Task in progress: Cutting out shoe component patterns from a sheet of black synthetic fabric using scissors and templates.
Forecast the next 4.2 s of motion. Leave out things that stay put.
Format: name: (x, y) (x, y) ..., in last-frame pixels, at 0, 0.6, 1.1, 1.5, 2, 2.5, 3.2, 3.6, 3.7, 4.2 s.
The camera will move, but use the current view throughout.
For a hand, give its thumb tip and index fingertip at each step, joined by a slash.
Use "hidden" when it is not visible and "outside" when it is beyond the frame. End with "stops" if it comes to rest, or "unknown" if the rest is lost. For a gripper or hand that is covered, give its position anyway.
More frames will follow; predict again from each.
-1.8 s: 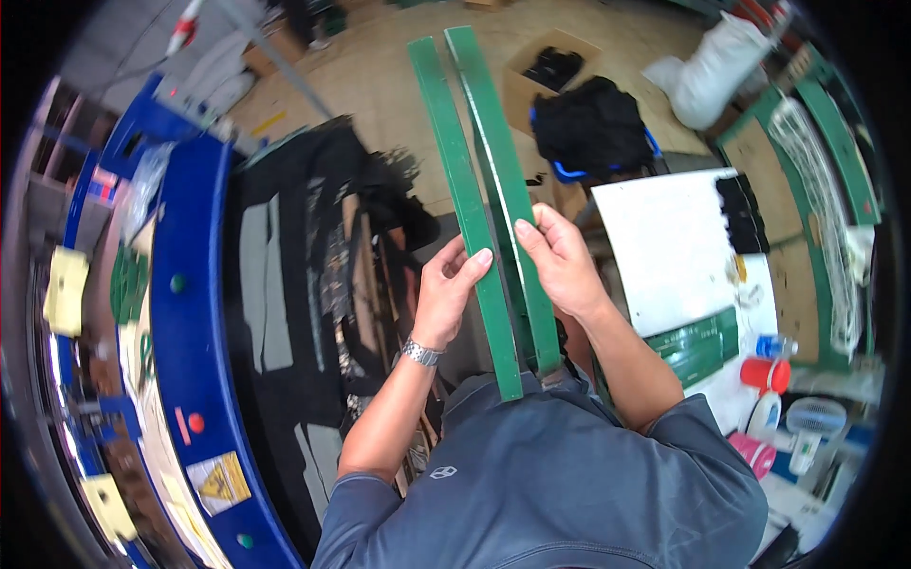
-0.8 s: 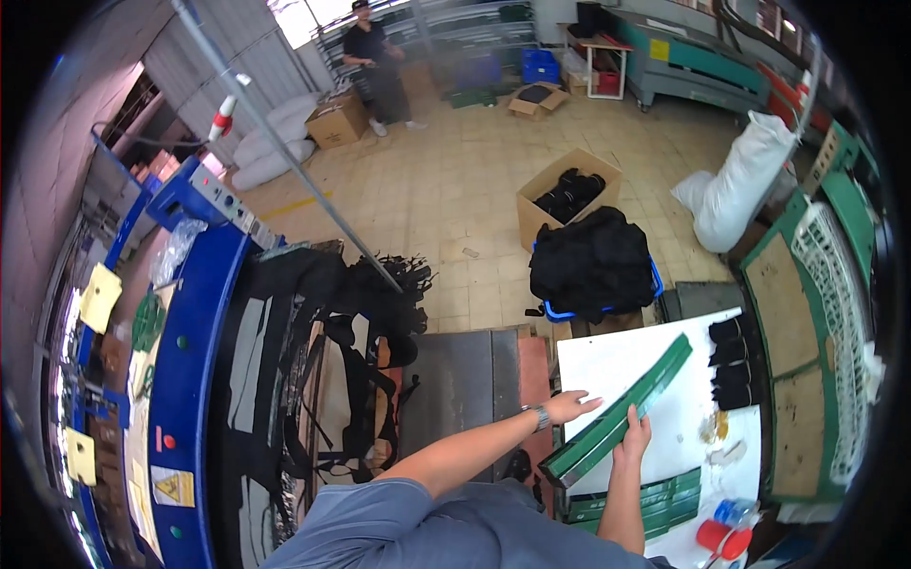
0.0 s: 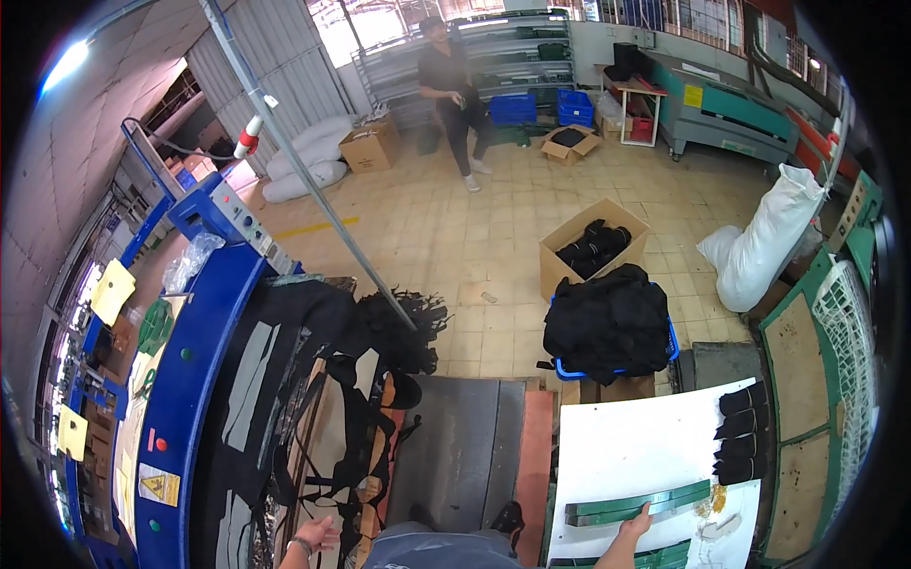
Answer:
long green cutting template: (638, 505) (637, 506) (638, 509) (621, 515) outside hidden hidden hidden hidden hidden
large black fabric sheet: (263, 420) (263, 420) (263, 420) (263, 420) (263, 420) (263, 420) (240, 494) (242, 486) (242, 492) (243, 507)
left hand: (332, 516)/(331, 521) (150, 458)/(151, 463) (205, 495)/(212, 498) (280, 536)/(269, 540) (301, 555)/(288, 551) (307, 562)/(297, 561) outside outside outside outside
right hand: (651, 500)/(649, 500) (649, 499)/(647, 498) (654, 513)/(650, 517) (606, 509)/(616, 504) (353, 448)/(355, 441) (272, 362)/(278, 367) (263, 327)/(273, 334) (272, 337)/(277, 339) (276, 343)/(280, 344) (292, 348)/(297, 351)

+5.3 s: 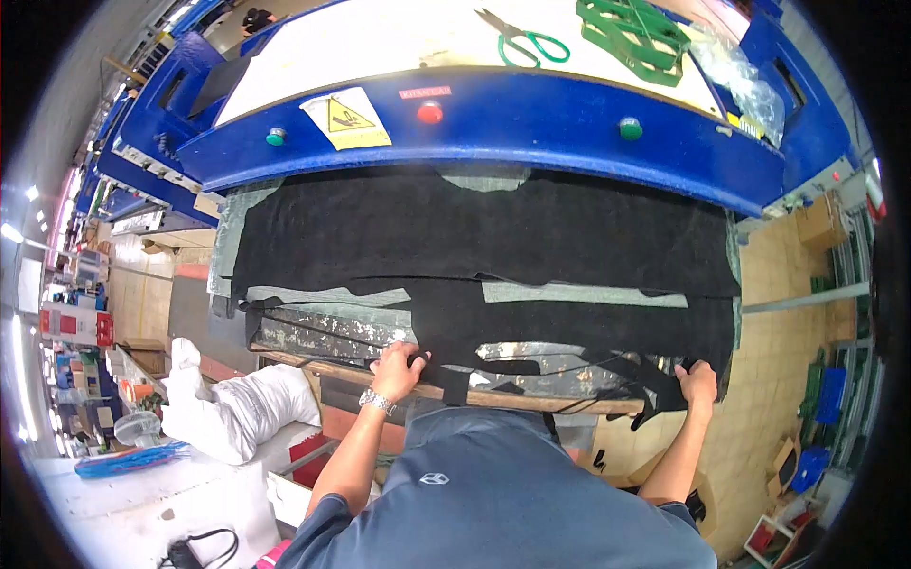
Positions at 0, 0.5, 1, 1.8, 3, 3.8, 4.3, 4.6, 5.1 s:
large black fabric sheet: (477, 249) (450, 269) (416, 279) (357, 229) (423, 237) (437, 236) (445, 239) (451, 255) (451, 255)
green-handled scissors: (520, 37) (520, 37) (546, 28) (282, 313) (258, 299) (251, 300) (239, 294) (310, 298) (431, 371)
black fabric offcut strip: hidden hidden hidden hidden (238, 322) (234, 325) (230, 333) (261, 355) (313, 386)
left hand: (422, 357)/(415, 352) (393, 401)/(392, 392) (348, 409)/(337, 398) (247, 309)/(255, 317) (238, 320)/(247, 324) (235, 322)/(245, 329) (229, 337)/(243, 343) (242, 380)/(256, 381) (308, 401)/(313, 380)
right hand: (682, 363)/(695, 366) (587, 61)/(601, 55) (548, 25)/(568, 27) (275, 299)/(304, 321) (241, 290)/(270, 316) (234, 301)/(263, 311) (225, 295)/(253, 308) (298, 315)/(324, 320) (420, 380)/(439, 394)

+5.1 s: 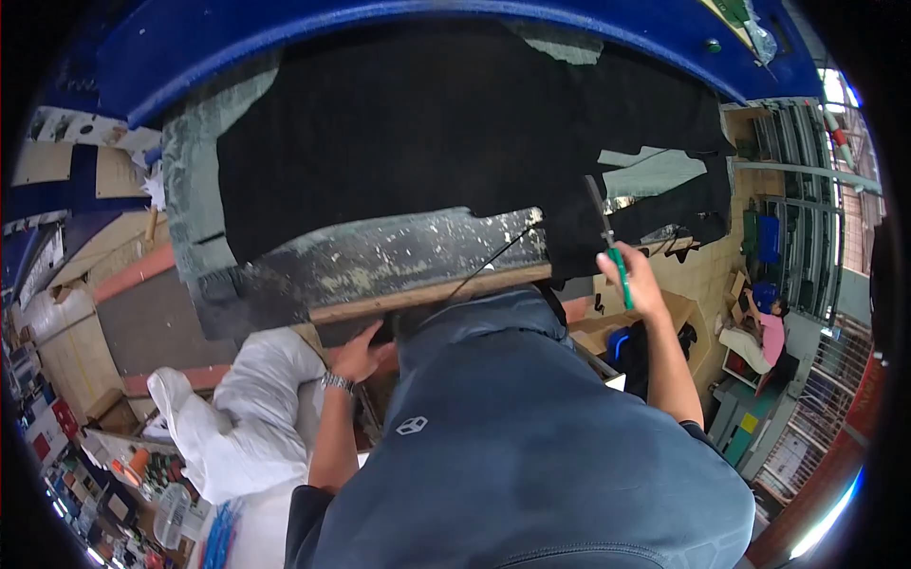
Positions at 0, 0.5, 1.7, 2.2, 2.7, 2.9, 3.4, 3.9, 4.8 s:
large black fabric sheet: (470, 135) (470, 135) (488, 135) (489, 123) (482, 130) (498, 124) (504, 121) (489, 123) (502, 119)
green-handled scissors: (611, 245) (654, 217) (650, 223) (642, 248) (549, 320) (530, 305) (527, 244) (532, 241) (541, 232)
left hand: (391, 351)/(378, 324) (536, 284)/(519, 274) (517, 231)/(499, 232) (521, 204)/(518, 214) (523, 206)/(516, 227) (517, 191)/(501, 215) (515, 184)/(515, 193) (517, 188)/(519, 211) (508, 213)/(523, 200)
right hand: (596, 258)/(609, 267) (657, 234)/(661, 229) (659, 224)/(650, 248) (643, 254)/(628, 271) (567, 319)/(520, 331) (546, 306)/(494, 325) (544, 242)/(487, 242) (548, 236)/(498, 227) (562, 220)/(512, 226)

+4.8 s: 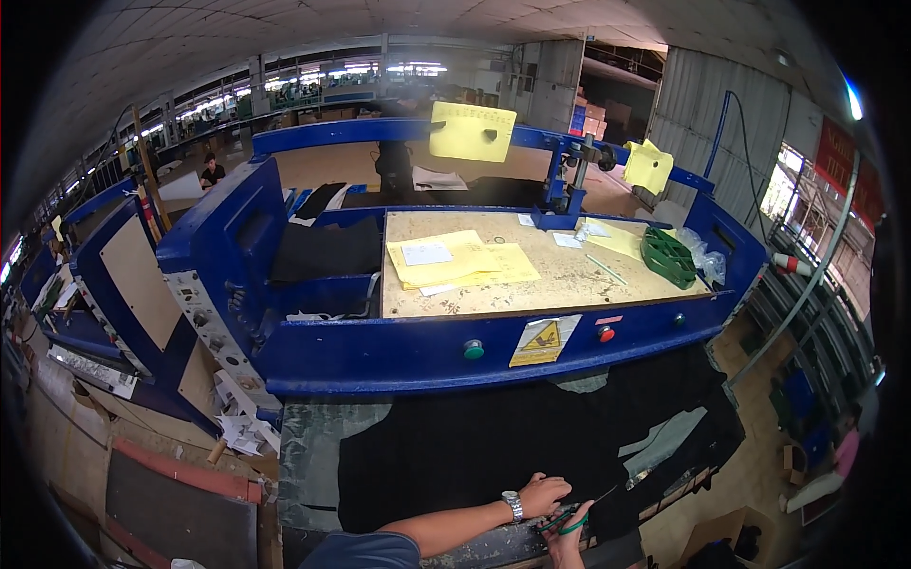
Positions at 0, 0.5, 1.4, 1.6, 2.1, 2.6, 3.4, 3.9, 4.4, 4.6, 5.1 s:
large black fabric sheet: (541, 434) (541, 434) (541, 434) (541, 434) (541, 434) (541, 434) (574, 432) (635, 416) (636, 414) (652, 410) (653, 406)
green-handled scissors: (581, 512) (576, 512) (583, 504) (589, 498) (601, 492) (614, 484) (662, 483) (729, 475) (731, 502) (733, 476) (726, 452)
left hand: (555, 505)/(565, 494) (549, 505)/(560, 493) (550, 505)/(545, 503) (551, 502)/(546, 501) (552, 502)/(546, 500) (551, 501)/(545, 500) (540, 493)/(536, 490) (643, 499)/(638, 481) (649, 479)/(648, 476) (660, 449)/(656, 445) (661, 451)/(660, 453)
right hand: (595, 500)/(558, 514) (587, 499)/(560, 511) (598, 487)/(569, 505) (601, 483)/(571, 503) (613, 474)/(585, 494) (624, 467)/(596, 486) (672, 472)/(651, 505) (732, 471)/(713, 490) (732, 499)/(718, 512) (724, 482)/(723, 482) (717, 463)/(720, 462)

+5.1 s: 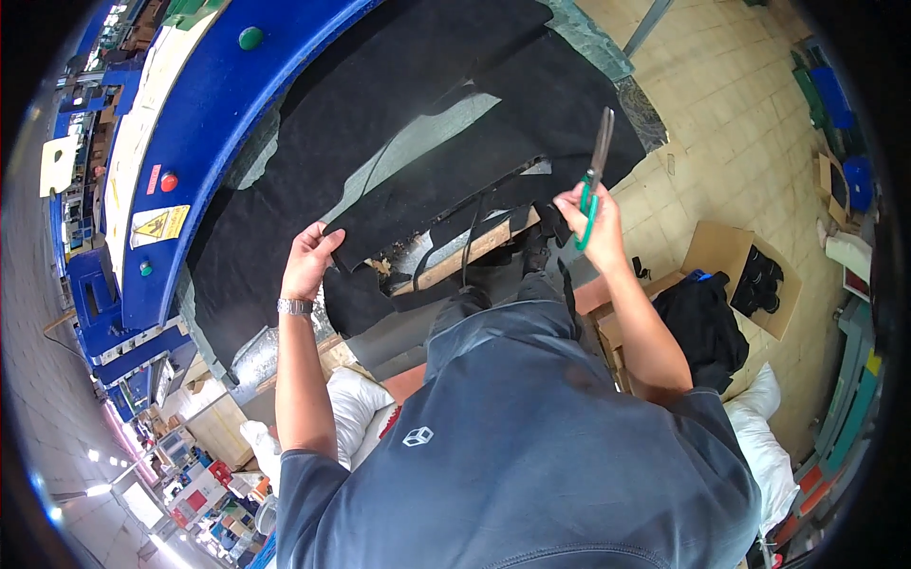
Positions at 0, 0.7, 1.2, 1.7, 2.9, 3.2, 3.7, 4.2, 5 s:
large black fabric sheet: (335, 149) (295, 183) (300, 183) (287, 194) (350, 146) (344, 144) (342, 144) (355, 135) (349, 122)
green-handled scissors: (592, 179) (555, 176) (553, 169) (572, 188) (629, 237) (633, 226) (627, 245) (613, 261) (558, 240)
left hand: (343, 232)/(337, 240) (402, 218)/(385, 206) (411, 219)/(395, 204) (503, 227)/(493, 209) (490, 222)/(483, 206) (486, 224)/(467, 213) (536, 207)/(519, 184) (548, 190)/(536, 178) (530, 209)/(510, 209)
right hand: (562, 204)/(574, 200) (543, 195)/(553, 195) (550, 192)/(557, 189) (560, 205)/(566, 194) (610, 265)/(611, 247) (604, 250)/(607, 234) (599, 266)/(605, 255) (608, 272)/(591, 282) (556, 247)/(553, 275)

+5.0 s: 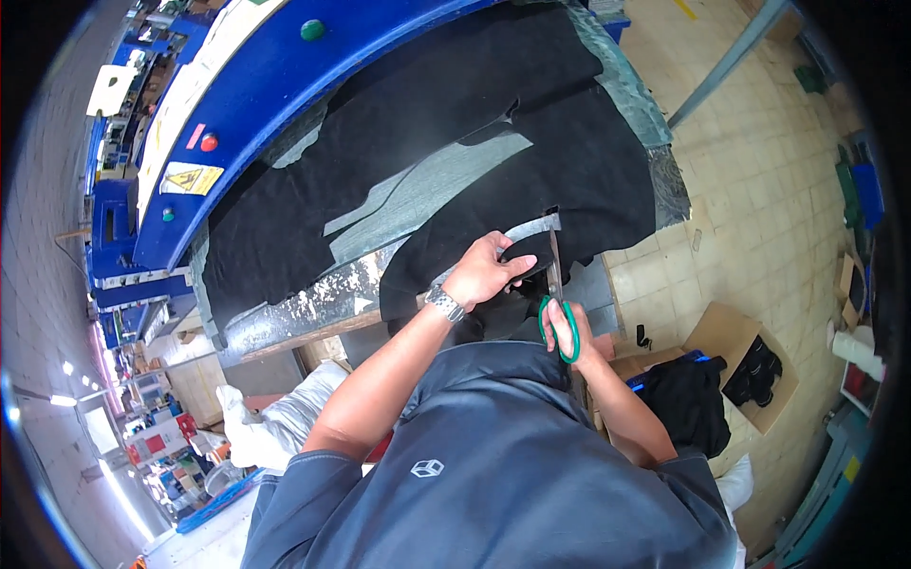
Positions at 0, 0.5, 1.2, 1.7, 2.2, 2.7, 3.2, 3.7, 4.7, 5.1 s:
large black fabric sheet: (384, 135) (387, 138) (388, 137) (389, 138) (355, 173) (341, 166) (340, 164) (336, 168) (385, 138) (385, 138)
green-handled scissors: (557, 293) (555, 290) (564, 258) (539, 235) (531, 232) (516, 213) (513, 209) (523, 222) (538, 365) (596, 328)
black fabric offcut piece: hidden hidden hidden (482, 232) (491, 248) (480, 248) (489, 243) (483, 237) (438, 355) (498, 248)
left hand: (534, 258)/(517, 253) (523, 273)/(511, 272) (477, 210)/(464, 198) (504, 225)/(494, 224) (502, 217)/(481, 227) (496, 215)/(482, 219) (494, 216)/(479, 217) (482, 241)/(474, 239) (440, 357)/(444, 336) (500, 270)/(484, 252)
right hand: (553, 300)/(544, 326) (545, 295)/(555, 320) (556, 262)/(566, 290) (549, 221)/(533, 271) (539, 217)/(527, 268) (531, 193)/(521, 252) (518, 186)/(519, 244) (521, 207)/(526, 250) (522, 369)/(526, 373) (573, 319)/(584, 313)

